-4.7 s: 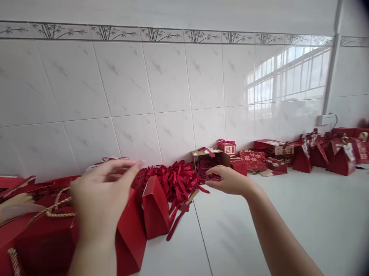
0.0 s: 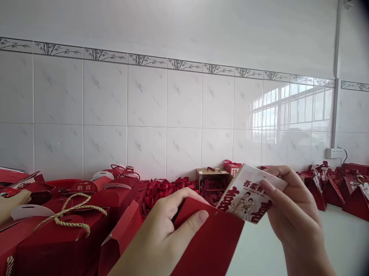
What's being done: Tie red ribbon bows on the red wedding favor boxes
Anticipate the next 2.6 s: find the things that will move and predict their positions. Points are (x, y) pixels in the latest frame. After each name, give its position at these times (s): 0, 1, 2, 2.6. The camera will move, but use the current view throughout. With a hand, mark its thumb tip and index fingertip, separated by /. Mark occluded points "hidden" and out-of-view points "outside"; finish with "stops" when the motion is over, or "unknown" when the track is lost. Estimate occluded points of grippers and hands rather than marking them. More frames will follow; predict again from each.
white wedding couple card: (249, 195) (212, 215) stops
left hand: (211, 207)/(208, 211) (200, 183)/(197, 182) (204, 184)/(198, 188) (211, 188)/(197, 178)
right hand: (268, 180)/(270, 177) (213, 195)/(216, 186) (216, 193)/(214, 184) (218, 191)/(225, 183)

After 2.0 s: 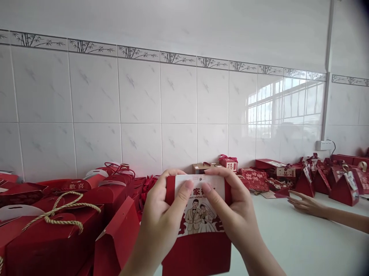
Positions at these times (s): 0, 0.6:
left hand: (194, 177)/(189, 181) (201, 180)/(189, 171)
right hand: (206, 185)/(205, 177) (209, 184)/(216, 175)

